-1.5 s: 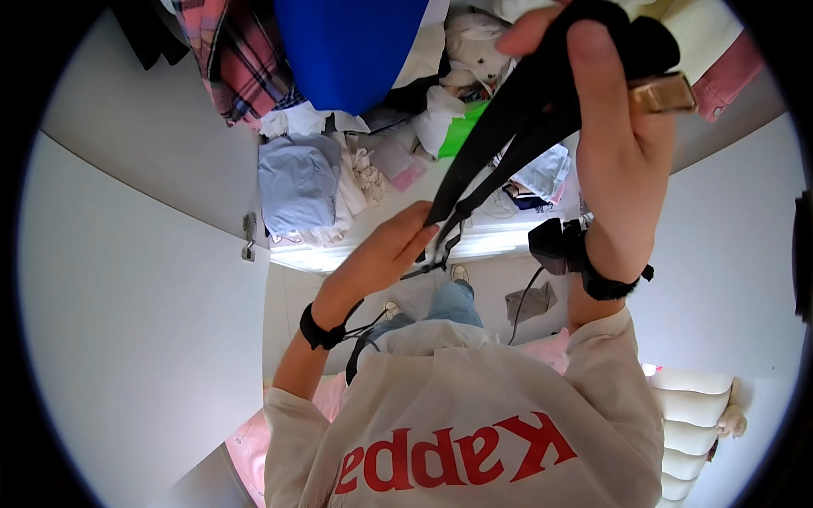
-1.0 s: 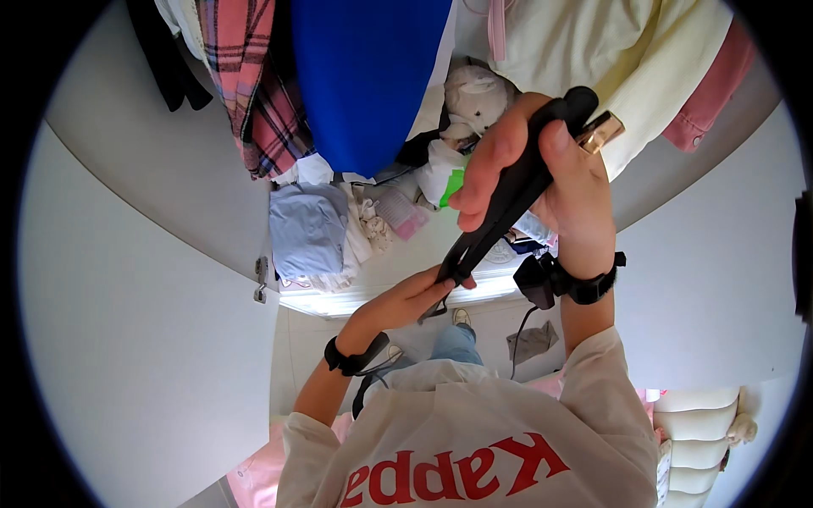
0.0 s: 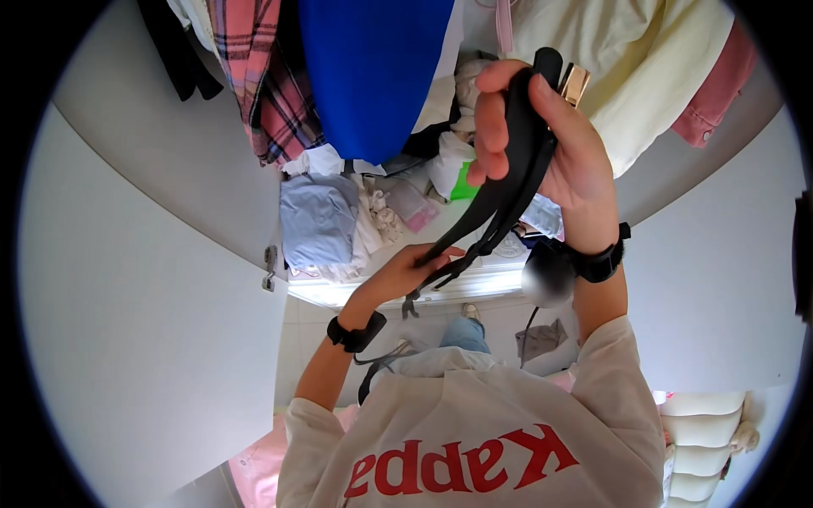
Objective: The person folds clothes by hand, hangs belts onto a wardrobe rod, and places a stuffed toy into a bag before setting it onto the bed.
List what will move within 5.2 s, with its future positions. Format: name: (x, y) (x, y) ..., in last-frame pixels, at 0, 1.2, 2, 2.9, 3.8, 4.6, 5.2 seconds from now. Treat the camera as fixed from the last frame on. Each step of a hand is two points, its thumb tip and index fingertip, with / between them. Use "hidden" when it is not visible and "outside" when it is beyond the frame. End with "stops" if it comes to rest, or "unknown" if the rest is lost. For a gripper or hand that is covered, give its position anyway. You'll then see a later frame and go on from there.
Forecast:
bunch of black belts: (495, 210) (476, 214) (534, 210) (553, 236) (486, 244) (371, 271) (288, 283)
left hand: (449, 262)/(460, 254) (473, 309)/(490, 291) (442, 279)/(438, 270) (424, 335)/(440, 333) (328, 282)/(335, 297) (217, 306)/(221, 246) (186, 261)/(208, 189)
right hand: (556, 76)/(468, 83) (513, 24)/(455, 34) unknown

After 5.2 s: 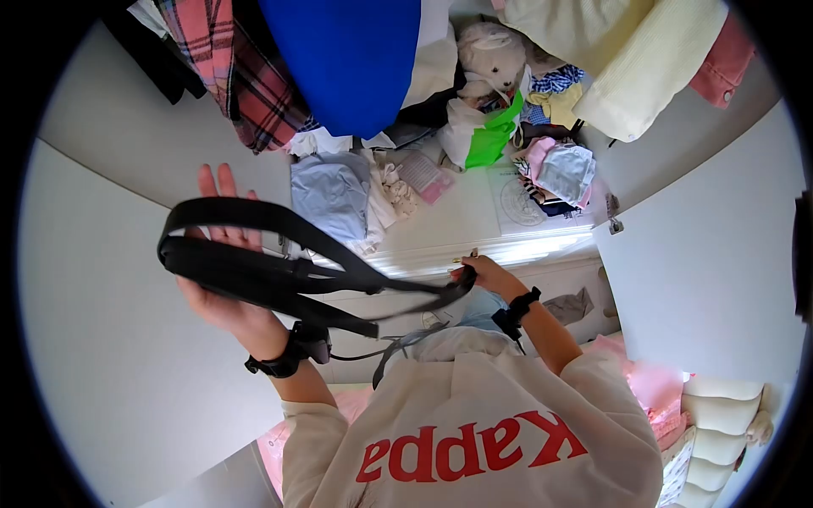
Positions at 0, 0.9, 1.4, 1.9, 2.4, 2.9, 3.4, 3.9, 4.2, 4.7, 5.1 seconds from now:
bunch of black belts: (292, 267) (487, 243) (540, 245) (569, 184) (614, 155) (617, 192) (437, 206) (466, 165) (506, 51) hidden hidden
left hand: (174, 260)/(189, 190) (336, 248)/(339, 247) (413, 333)/(416, 272) (515, 295)/(502, 244) (529, 288)/(527, 275) (456, 279)/(450, 260) (289, 217)/(279, 204) (429, 136)/(473, 80) outside unknown
right hand: (463, 258)/(458, 264) (719, 130)/(717, 141) unknown

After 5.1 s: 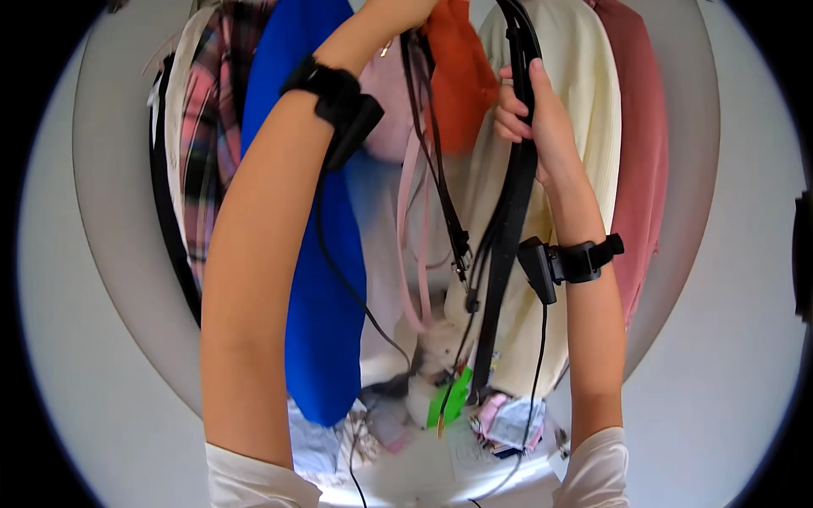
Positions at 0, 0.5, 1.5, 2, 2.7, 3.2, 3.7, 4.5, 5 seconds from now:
bunch of black belts: (518, 127) (498, 75) (490, 88) (509, 134) (354, 237) stops
left hand: outside/(439, 2) outside (407, 44)/(399, 60) (411, 68)/(414, 80) (423, 425)/(428, 411) (406, 506)/(405, 499) outside (369, 507)/(372, 505) (417, 420)/(421, 424)
right hand: (539, 63)/(504, 75) outside (469, 16)/(465, 19) (480, 69)/(478, 63) (479, 374)/(481, 361) (442, 450)/(443, 448) (421, 425)/(423, 428) (397, 452)/(408, 435) (413, 455)/(420, 439)

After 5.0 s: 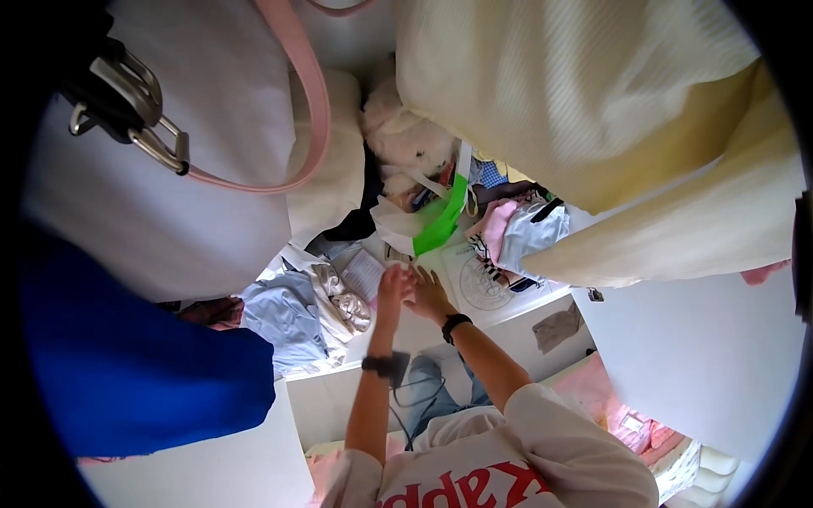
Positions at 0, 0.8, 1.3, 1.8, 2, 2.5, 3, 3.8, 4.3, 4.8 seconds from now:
green and white bag with plush toy: (417, 197) (435, 223) (444, 358) (444, 382) (450, 382) (473, 376) (460, 439) outside outside outside
left hand: (399, 270)/(405, 267) (403, 257)/(410, 258) (386, 417)/(395, 412) (392, 429)/(398, 426) (416, 439)/(418, 440) (416, 434)/(414, 438) (369, 436)/(368, 439) outside outside outside
right hand: (407, 304)/(410, 277) (485, 310)/(496, 284) (488, 301)/(492, 284) (503, 312)/(488, 303) (528, 327)/(514, 313) (549, 351)/(547, 341) (533, 452)/(530, 450) outside outside outside

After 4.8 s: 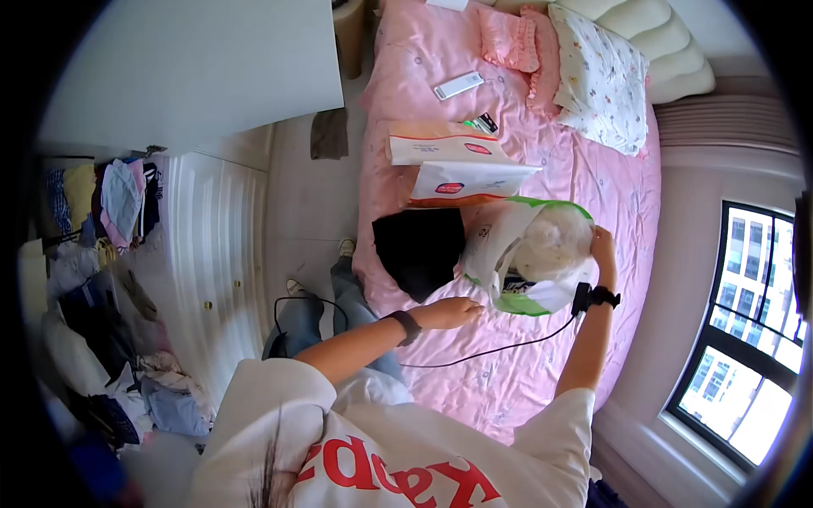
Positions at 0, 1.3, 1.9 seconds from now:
left hand: (480, 310)/(475, 315) (110, 306)/(108, 300) (159, 335)/(158, 329)
right hand: (593, 229)/(591, 227) (106, 323)/(102, 312) (85, 272)/(79, 265)

